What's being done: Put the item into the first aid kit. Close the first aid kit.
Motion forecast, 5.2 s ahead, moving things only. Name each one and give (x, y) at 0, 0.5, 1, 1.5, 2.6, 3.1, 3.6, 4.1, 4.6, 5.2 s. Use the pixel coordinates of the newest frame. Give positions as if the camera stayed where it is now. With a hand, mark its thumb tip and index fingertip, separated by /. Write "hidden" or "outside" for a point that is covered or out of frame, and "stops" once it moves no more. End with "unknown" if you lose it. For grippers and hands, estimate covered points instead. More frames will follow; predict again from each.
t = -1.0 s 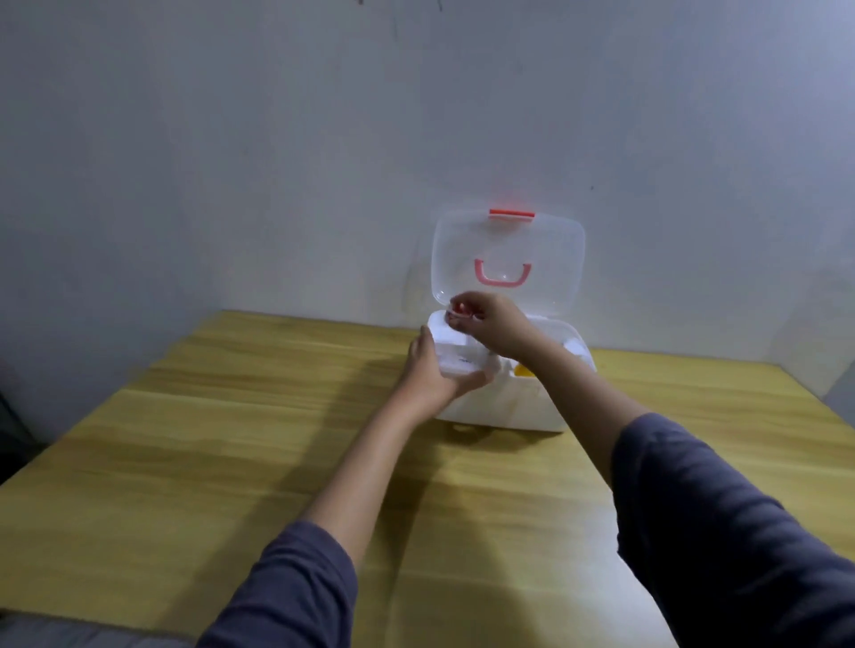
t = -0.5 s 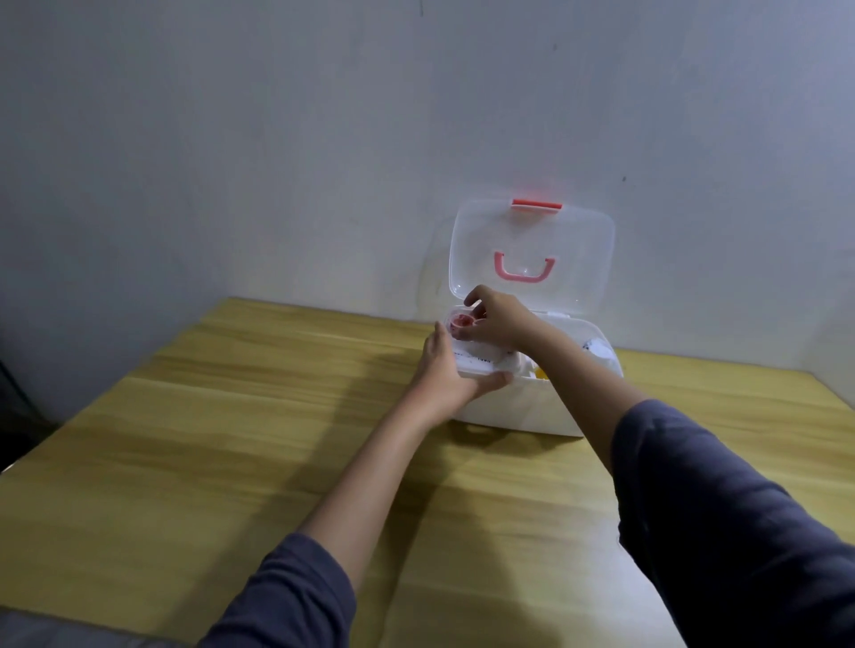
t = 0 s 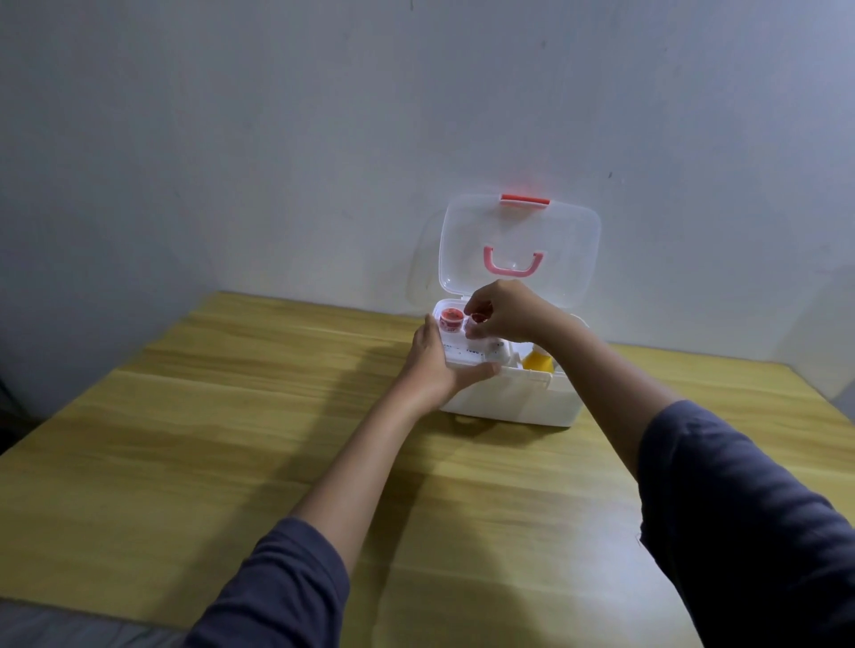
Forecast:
left hand: (505, 370)/(449, 326) (506, 367)/(448, 319) (512, 369)/(448, 315) (514, 364)/(454, 318) (501, 372)/(458, 319) (502, 359)/(444, 312) (488, 350)/(439, 313) (477, 353)/(441, 316) (478, 351)/(438, 316) (490, 349)/(444, 305)
right hand: (467, 330)/(465, 312) (452, 326)/(463, 313) (452, 327)/(470, 319) (461, 306)/(469, 302) (604, 234)/(605, 224) (582, 354)/(600, 315) (580, 366)/(587, 336) (551, 359)/(564, 321) (537, 384)/(565, 323) (554, 378)/(612, 319)

